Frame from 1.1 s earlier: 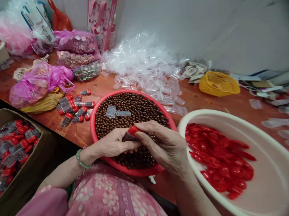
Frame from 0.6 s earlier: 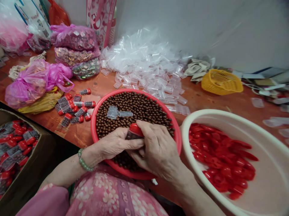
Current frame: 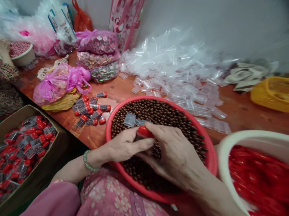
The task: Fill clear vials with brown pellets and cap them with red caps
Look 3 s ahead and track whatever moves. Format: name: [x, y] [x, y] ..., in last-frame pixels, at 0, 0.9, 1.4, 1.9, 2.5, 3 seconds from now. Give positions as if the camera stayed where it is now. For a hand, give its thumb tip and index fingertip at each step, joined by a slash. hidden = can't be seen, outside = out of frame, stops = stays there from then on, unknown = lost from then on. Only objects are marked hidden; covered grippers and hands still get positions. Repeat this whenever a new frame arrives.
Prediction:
pellet-filled vial with red cap: [143, 134] [102, 100] stops
clear plastic vial: [130, 120] [132, 117] [169, 135] [158, 136] [155, 139] [155, 134]
clear plastic vial: [143, 122] [143, 122] [143, 122] [143, 122] [150, 120] [158, 125]
left hand: [160, 140]/[151, 147] [120, 118]/[123, 112] [149, 170]/[134, 123] [156, 160]/[141, 125] [156, 147]/[151, 126] [152, 139]/[160, 133]
right hand: [141, 146]/[146, 124] [133, 122]/[128, 113] [166, 141]/[166, 131] [151, 143]/[151, 135] [156, 136]/[150, 137] [157, 141]/[151, 141]

